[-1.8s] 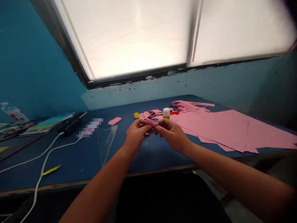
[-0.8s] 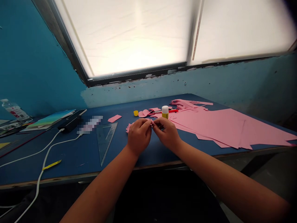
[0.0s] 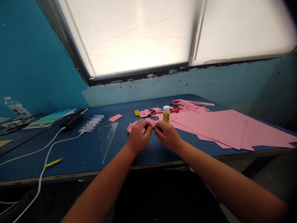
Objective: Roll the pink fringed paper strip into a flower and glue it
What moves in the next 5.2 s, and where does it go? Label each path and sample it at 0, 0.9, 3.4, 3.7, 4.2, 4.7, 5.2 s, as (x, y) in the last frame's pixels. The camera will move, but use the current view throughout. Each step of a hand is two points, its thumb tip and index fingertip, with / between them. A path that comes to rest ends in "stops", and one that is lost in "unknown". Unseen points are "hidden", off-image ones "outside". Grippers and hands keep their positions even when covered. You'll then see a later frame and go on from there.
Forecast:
pink pleated paper strip: (149, 121) (149, 121) hidden (150, 114) (149, 112) stops
small folded pink paper piece: (153, 124) (149, 133) (158, 106) (158, 108) (152, 115) stops
left hand: (150, 126)/(152, 127) (146, 132)/(148, 131) unknown
right hand: (154, 127)/(156, 132) (153, 136)/(154, 138) (161, 103)/(161, 104) (160, 104)/(161, 107) (153, 111)/(156, 112) stops

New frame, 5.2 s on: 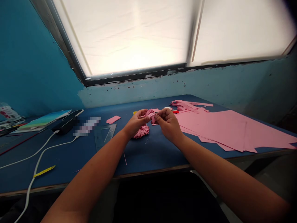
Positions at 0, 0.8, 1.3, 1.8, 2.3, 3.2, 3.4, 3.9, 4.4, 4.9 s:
pink pleated paper strip: (149, 114) (150, 115) (150, 115) (148, 115) (147, 114) (145, 116) stops
left hand: (151, 117)/(150, 111) (152, 118)/(150, 111) (155, 120)/(150, 110) (154, 118)/(148, 110) (149, 115)/(143, 109) (152, 120)/(144, 113) (153, 123)/(144, 113) (152, 123)/(144, 113) (149, 118)/(142, 112) (150, 119)/(144, 114)
right hand: (154, 114)/(159, 116) (155, 115)/(161, 116) (156, 115)/(161, 116) (156, 115)/(162, 116) (155, 117)/(160, 117) (155, 121)/(159, 122) (155, 122)/(157, 123) (153, 120)/(156, 122) (154, 116)/(160, 118) (155, 117)/(160, 118)

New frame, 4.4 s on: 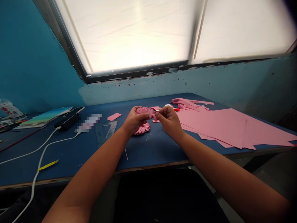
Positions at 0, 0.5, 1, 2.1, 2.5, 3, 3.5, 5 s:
small folded pink paper piece: (155, 116) (155, 117) (155, 117) (155, 118) (159, 113) (160, 110) (156, 113) (156, 119)
left hand: (150, 115)/(143, 109) (151, 116)/(145, 111) (152, 117)/(143, 109) (152, 118)/(143, 109) (152, 117)/(142, 108) (154, 120)/(143, 111) (148, 114)/(142, 108) (154, 116)/(143, 110)
right hand: (155, 113)/(161, 114) (156, 113)/(161, 114) (156, 114)/(161, 115) (156, 114)/(160, 115) (160, 108)/(163, 110) (164, 105)/(163, 108) (156, 114)/(157, 112) (156, 118)/(158, 118)

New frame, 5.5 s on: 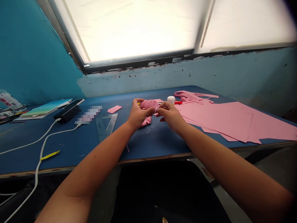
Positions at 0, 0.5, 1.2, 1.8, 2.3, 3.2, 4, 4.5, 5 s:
right hand: (157, 110)/(160, 111) (156, 109)/(158, 110) (156, 108)/(162, 104) (156, 109)/(162, 105) (155, 108)/(159, 107) (154, 109)/(158, 106) (157, 109)/(158, 107) (157, 112)/(160, 106) (156, 110)/(161, 106)

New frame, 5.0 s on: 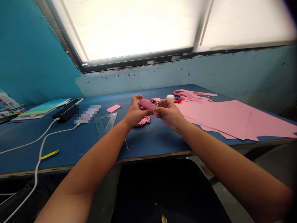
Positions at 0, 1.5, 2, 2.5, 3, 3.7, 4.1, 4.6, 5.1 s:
right hand: (155, 108)/(160, 104) (155, 109)/(160, 106) (156, 107)/(159, 104) (155, 108)/(161, 106) (155, 108)/(159, 105) (157, 107)/(156, 101) (157, 107)/(156, 103) (154, 106)/(155, 104) (153, 107)/(154, 101)

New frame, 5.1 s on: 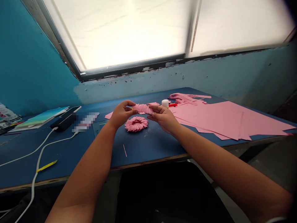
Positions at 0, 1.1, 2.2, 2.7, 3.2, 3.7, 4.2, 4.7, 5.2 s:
pink pleated paper strip: (142, 109) (138, 114) (140, 117) (141, 119) (140, 118) (139, 113) (132, 108) (136, 116) (137, 117)
left hand: (139, 111)/(136, 107) (133, 117)/(130, 114) (134, 116)/(133, 112) (137, 120)/(133, 116) (138, 117)/(131, 116) (134, 116)/(130, 111) (129, 111)/(126, 107) (132, 118)/(132, 117) (133, 118)/(133, 118)
right hand: (149, 113)/(149, 107) (145, 121)/(145, 113) (142, 129)/(140, 111) (144, 130)/(139, 113) (141, 129)/(139, 112) (142, 122)/(139, 106) (135, 116)/(134, 103) (139, 121)/(137, 112) (140, 120)/(137, 113)

